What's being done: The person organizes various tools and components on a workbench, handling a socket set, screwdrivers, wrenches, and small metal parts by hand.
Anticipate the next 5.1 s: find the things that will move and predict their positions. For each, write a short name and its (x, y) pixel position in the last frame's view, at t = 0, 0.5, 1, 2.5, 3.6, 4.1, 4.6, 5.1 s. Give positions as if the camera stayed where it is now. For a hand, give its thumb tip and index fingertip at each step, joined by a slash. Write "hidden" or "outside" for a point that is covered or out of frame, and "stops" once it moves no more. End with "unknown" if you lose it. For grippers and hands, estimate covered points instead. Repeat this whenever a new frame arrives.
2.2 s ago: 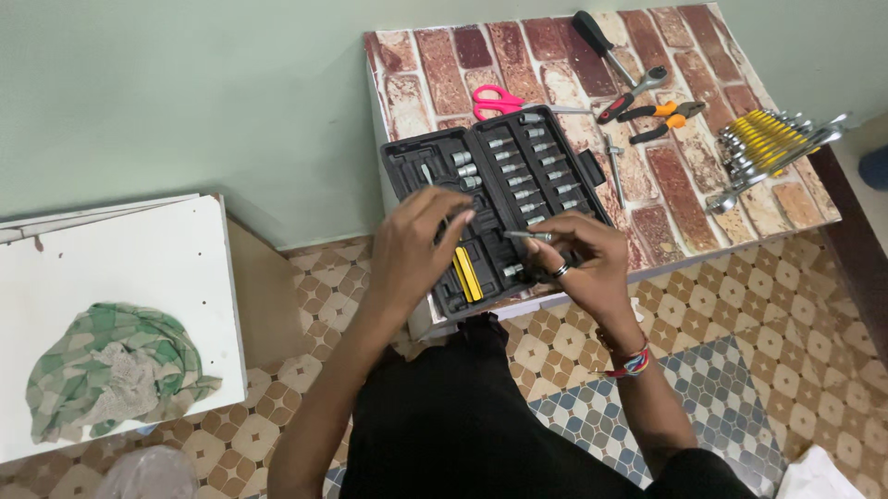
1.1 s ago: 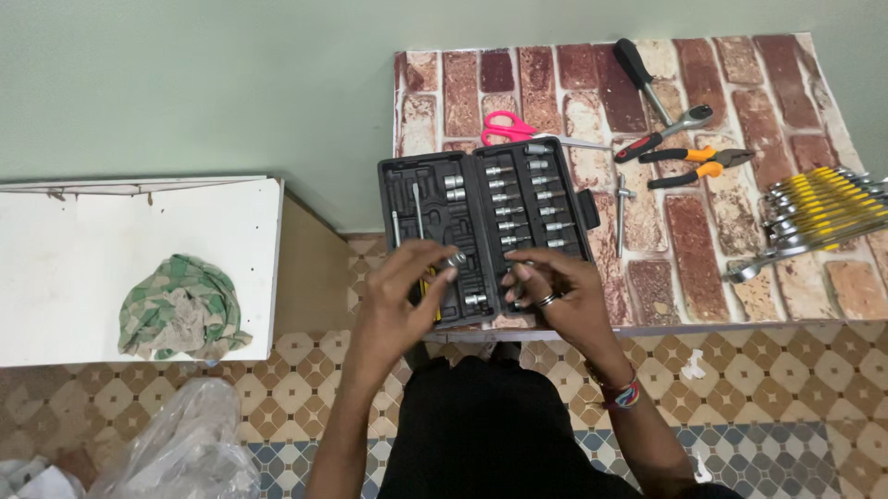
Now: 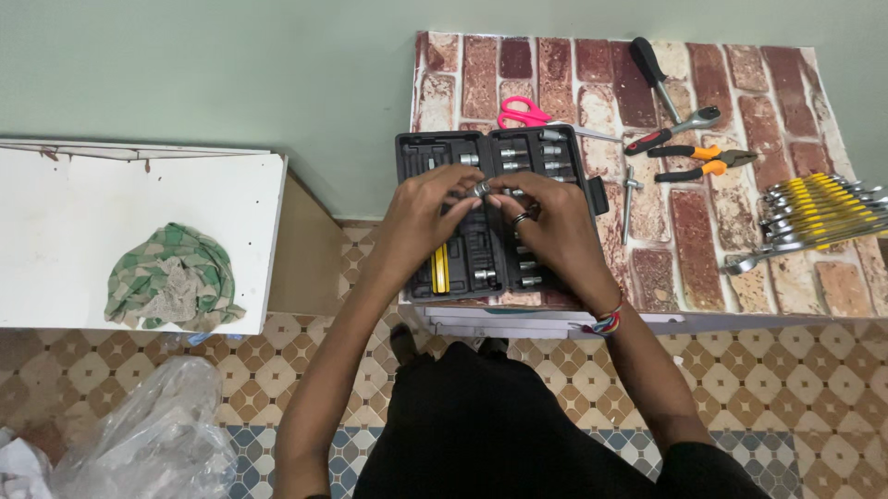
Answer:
short chrome socket: (480, 189) (467, 179) (471, 182) (517, 147) (523, 131) (530, 136) (510, 133) (507, 133)
chrome socket extension bar: (508, 191) (539, 210) (524, 221) hidden hidden hidden hidden hidden
left hand: (478, 204)/(480, 176) (466, 190)/(467, 176) (465, 191)/(465, 176) (511, 150)/(507, 137) (508, 134)/(507, 124) (478, 118)/(473, 114) (498, 133)/(492, 122) (498, 133)/(488, 126)
right hand: (497, 206)/(493, 186) (528, 217)/(527, 201) (509, 230)/(506, 215) (548, 146)/(561, 145) (528, 140)/(528, 114) (538, 146)/(530, 125) (514, 145)/(518, 130) (524, 134)/(517, 131)

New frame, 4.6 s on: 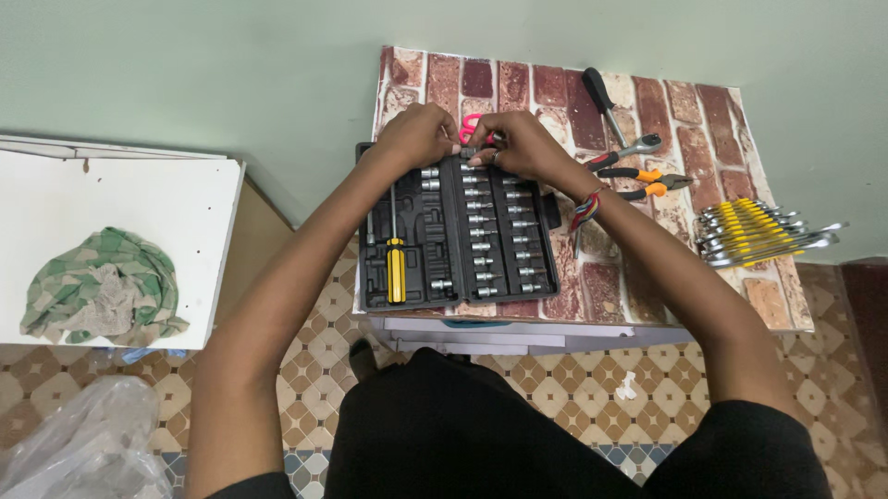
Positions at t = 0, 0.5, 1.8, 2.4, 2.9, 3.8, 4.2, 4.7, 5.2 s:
short chrome socket: (468, 151) (464, 151) (487, 167) (484, 156) (482, 148) (423, 190) (424, 190) (418, 196) (413, 202)
chrome socket extension bar: hidden hidden (550, 217) (597, 253) (592, 261) (499, 190) (539, 220) (555, 266) (497, 340)
left hand: (456, 151)/(451, 141) (458, 152)/(447, 144) (487, 225)/(479, 206) (464, 150)/(468, 146) (479, 152)/(472, 137) (424, 201)/(424, 179) (411, 198)/(414, 182) (434, 231)/(424, 205) (495, 354)/(494, 319)
right hand: (472, 164)/(476, 149) (481, 152)/(474, 149) (546, 221)/(529, 208) (603, 255)/(587, 246) (597, 262)/(582, 255) (471, 199)/(464, 196) (514, 229)/(508, 222) (536, 277)/(522, 260) (497, 348)/(495, 329)

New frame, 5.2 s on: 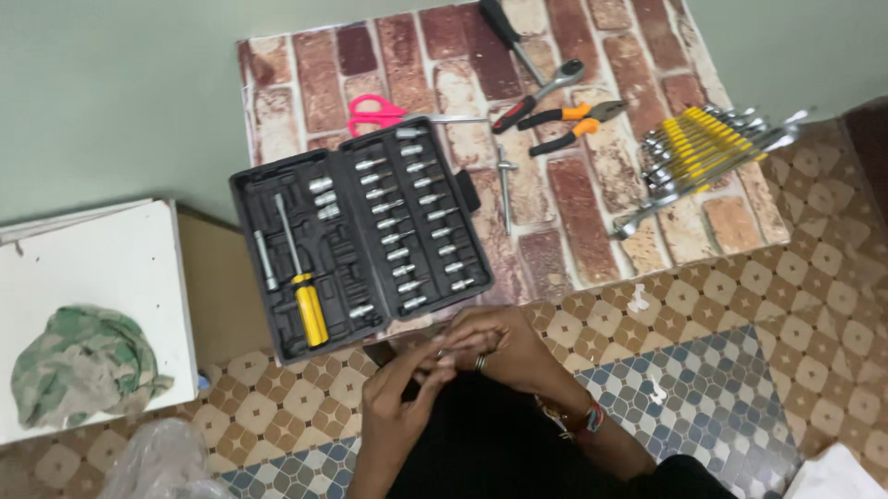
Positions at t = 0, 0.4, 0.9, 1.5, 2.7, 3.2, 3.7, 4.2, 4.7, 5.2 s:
chrome socket extension bar: (447, 353) (510, 402) (529, 450) (509, 456) (496, 400) (407, 416) (354, 366) (325, 350) (327, 306) (301, 328)
left hand: (447, 368)/(438, 332) (482, 392)/(485, 375) (515, 451)/(516, 429) (508, 491)/(506, 472) (501, 438)/(495, 409) (374, 442)/(371, 423) (277, 393)/(264, 369) (286, 385)/(271, 368) (263, 383)/(235, 361) (247, 380)/(229, 355)
right hand: (448, 362)/(442, 343) (496, 393)/(496, 383) (514, 442)/(516, 429) (527, 459)/(514, 447) (504, 393)/(498, 393) (410, 428)/(401, 409) (341, 397)/(344, 388) (306, 365)/(297, 336) (295, 334)/(302, 304) (275, 379)/(269, 342)

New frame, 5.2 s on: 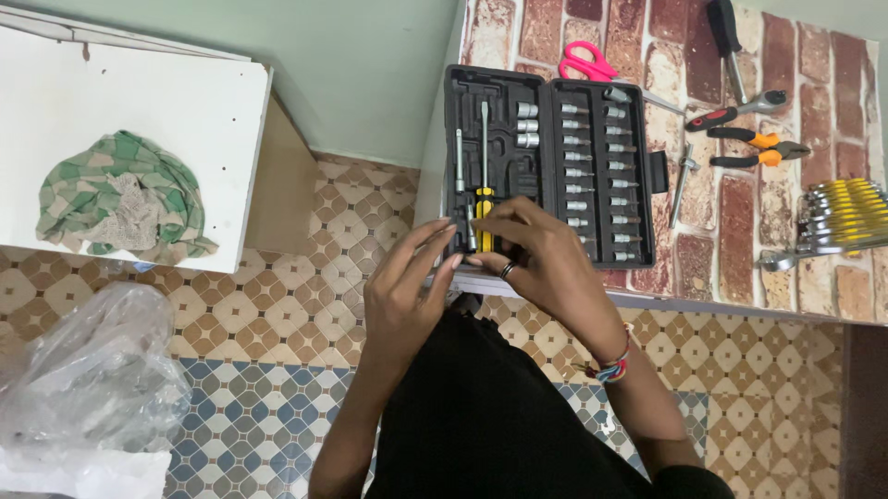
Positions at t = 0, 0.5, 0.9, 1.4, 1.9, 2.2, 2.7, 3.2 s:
left hand: (455, 256)/(449, 227) (453, 253)/(451, 227) (465, 265)/(464, 230) (490, 282)/(494, 240) (571, 319)/(590, 294) (620, 337)/(639, 316) (697, 376)/(703, 365) (644, 387)/(640, 377)
right hand: (475, 264)/(475, 229) (475, 261)/(467, 240) (474, 262)/(472, 226) (501, 276)/(501, 254) (567, 313)/(568, 301) (617, 332)/(618, 321) (681, 365)/(676, 358) (661, 391)/(659, 380)

